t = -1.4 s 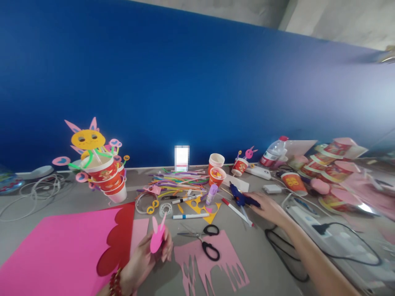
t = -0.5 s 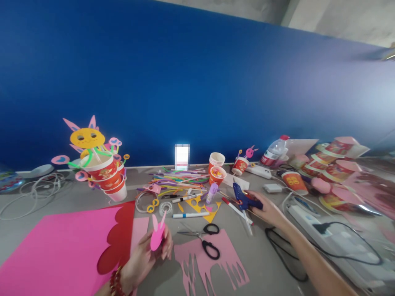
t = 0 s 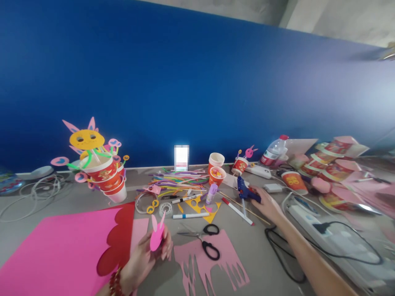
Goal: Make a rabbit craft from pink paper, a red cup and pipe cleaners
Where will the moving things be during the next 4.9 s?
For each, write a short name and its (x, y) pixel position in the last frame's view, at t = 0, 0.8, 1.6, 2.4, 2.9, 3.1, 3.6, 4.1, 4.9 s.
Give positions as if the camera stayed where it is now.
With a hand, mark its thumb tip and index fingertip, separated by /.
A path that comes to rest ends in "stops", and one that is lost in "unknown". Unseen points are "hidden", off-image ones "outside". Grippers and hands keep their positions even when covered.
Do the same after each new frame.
blue hot glue gun: (246, 192) (237, 200) (242, 195) stops
pink paper rabbit head: (157, 239) (156, 240) (156, 239) (157, 237) (168, 230) (171, 230) (173, 231) (169, 241) (175, 232)
white marker with red cap: (238, 211) (236, 213) (234, 219) stops
left hand: (163, 230)/(165, 241) (163, 228)/(165, 241) (163, 229)/(165, 241) (166, 231)/(165, 239) (160, 226)/(163, 236) (162, 228)/(164, 239) (169, 235)/(163, 233) (168, 229)/(165, 238) (163, 231)/(161, 237)
right hand: (253, 199)/(248, 188) (240, 207)/(238, 196) (245, 200)/(243, 192) (241, 202)/(238, 196) (177, 237)/(180, 243) (179, 237)/(183, 243) (182, 238)/(186, 244) (181, 247)/(183, 253) (184, 236)/(188, 244)

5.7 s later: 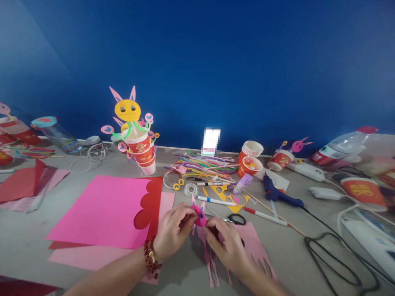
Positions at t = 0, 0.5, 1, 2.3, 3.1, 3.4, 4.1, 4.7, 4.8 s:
pink paper rabbit head: (200, 218) (208, 205) (204, 211) (191, 191) stops
left hand: (195, 216)/(197, 220) (195, 232)/(196, 241) (204, 216)/(202, 216) (192, 193)/(184, 200) (226, 248)/(226, 234) (246, 254)/(253, 276) (198, 156)/(200, 159) (238, 161)/(242, 159) (247, 157)/(254, 152)
right hand: (206, 229)/(207, 235) (214, 215)/(217, 222) (212, 221)/(214, 229) (210, 222)/(210, 227) outside/(197, 247) (218, 285)/(211, 251) (212, 220)/(215, 231) (210, 223)/(214, 234) (210, 222)/(216, 235)

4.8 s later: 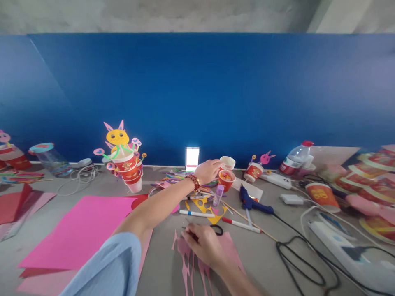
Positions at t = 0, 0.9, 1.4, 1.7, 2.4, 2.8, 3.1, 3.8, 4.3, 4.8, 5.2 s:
red paper cup: (227, 164) (230, 164) (213, 158) (177, 218) (167, 227) (166, 232) (162, 234) (163, 250) (164, 247) (177, 254) (172, 231)
black-handled scissors: (214, 229) (214, 229) (214, 229) (212, 232) (207, 239) (208, 237) (214, 235) (185, 216) (191, 222) (195, 227) (208, 238)
left hand: (219, 169)/(224, 165) (230, 168)/(230, 164) (208, 149)/(209, 151) (175, 204)/(173, 204) (167, 215)/(173, 202) (168, 220)/(173, 207) (161, 223)/(172, 209) (165, 233)/(182, 229) (152, 263)/(183, 237) (168, 285)/(194, 254) (173, 222)/(172, 218)
right hand: (187, 232)/(192, 244) (188, 233)/(191, 241) (192, 225)/(193, 233) (193, 219)/(193, 222) (213, 239)/(209, 233) (214, 239)/(207, 236) (220, 239)/(210, 231) (187, 222)/(187, 213) (199, 222)/(194, 215) (192, 216)/(186, 216) (197, 225)/(194, 228)

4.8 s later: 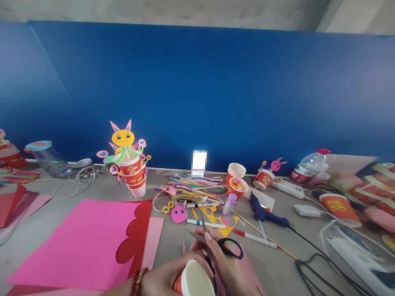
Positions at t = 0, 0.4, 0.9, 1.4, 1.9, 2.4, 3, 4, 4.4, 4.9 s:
red paper cup: (194, 281) (184, 247) (184, 242) (186, 241) (186, 231) (181, 228) (200, 214) (197, 213) (199, 210) (200, 211)
black-handled scissors: (209, 243) (225, 256) (215, 258) (214, 258) (216, 254) (218, 253) (238, 248) (231, 244) (232, 248) (233, 243)
left hand: outside/(212, 279) (184, 236)/(182, 230) (185, 240)/(184, 235) (186, 240)/(188, 234) (186, 240)/(190, 237) (182, 243)/(192, 237) (206, 225)/(217, 221) (203, 223)/(211, 220) (201, 222)/(208, 221) (202, 226)/(209, 228)
right hand: (206, 230)/(197, 229) (213, 242)/(208, 244) (199, 248)/(194, 244) (200, 249)/(193, 248) (202, 246)/(194, 240) (206, 240)/(195, 252) (223, 232)/(211, 232) (218, 231)/(208, 235) (218, 233)/(208, 232) (220, 228)/(216, 240)

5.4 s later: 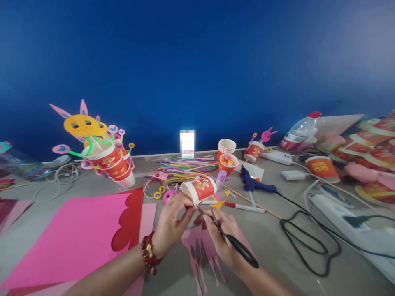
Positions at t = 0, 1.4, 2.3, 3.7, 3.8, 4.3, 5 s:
red paper cup: (199, 190) (193, 189) (183, 200) (181, 210) (183, 215) (189, 212) (193, 222)
black-handled scissors: (220, 229) (222, 223) (219, 230) (219, 222) (220, 218) (225, 231) (224, 224)
left hand: (194, 207)/(194, 211) (198, 209)/(198, 204) (194, 211)/(186, 187) (194, 220)/(186, 197) (196, 226)/(183, 199) (187, 210)/(191, 195) (197, 217)/(203, 205)
right hand: (206, 217)/(199, 222) (208, 211)/(206, 223) (203, 219)/(202, 233) (205, 213)/(206, 227) (208, 208)/(207, 221) (211, 219)/(209, 225) (210, 214)/(213, 230)

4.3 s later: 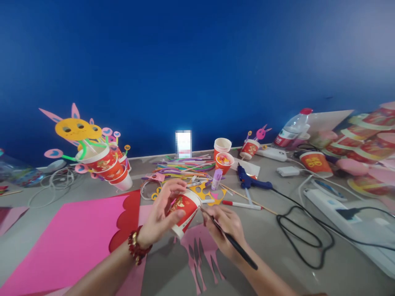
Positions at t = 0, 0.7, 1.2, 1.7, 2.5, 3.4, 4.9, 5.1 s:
red paper cup: (185, 211) (189, 222) (194, 207) (191, 218) (193, 210) (199, 200) (189, 192) (185, 190)
black-handled scissors: (221, 229) (220, 222) (223, 219) (218, 232) (219, 219) (218, 225) (216, 228) (217, 221)
left hand: (183, 209)/(187, 194) (193, 216)/(199, 204) (195, 215)/(202, 203) (193, 211)/(203, 202) (195, 214)/(204, 205) (193, 213)/(193, 218) (189, 205)/(192, 205) (188, 207)/(192, 208)
right hand: (207, 218)/(206, 223) (207, 213)/(209, 228) (209, 208)/(210, 224) (206, 218)/(208, 229) (206, 211)/(207, 226) (204, 215)/(203, 226) (204, 218)/(203, 229) (203, 210)/(203, 223)

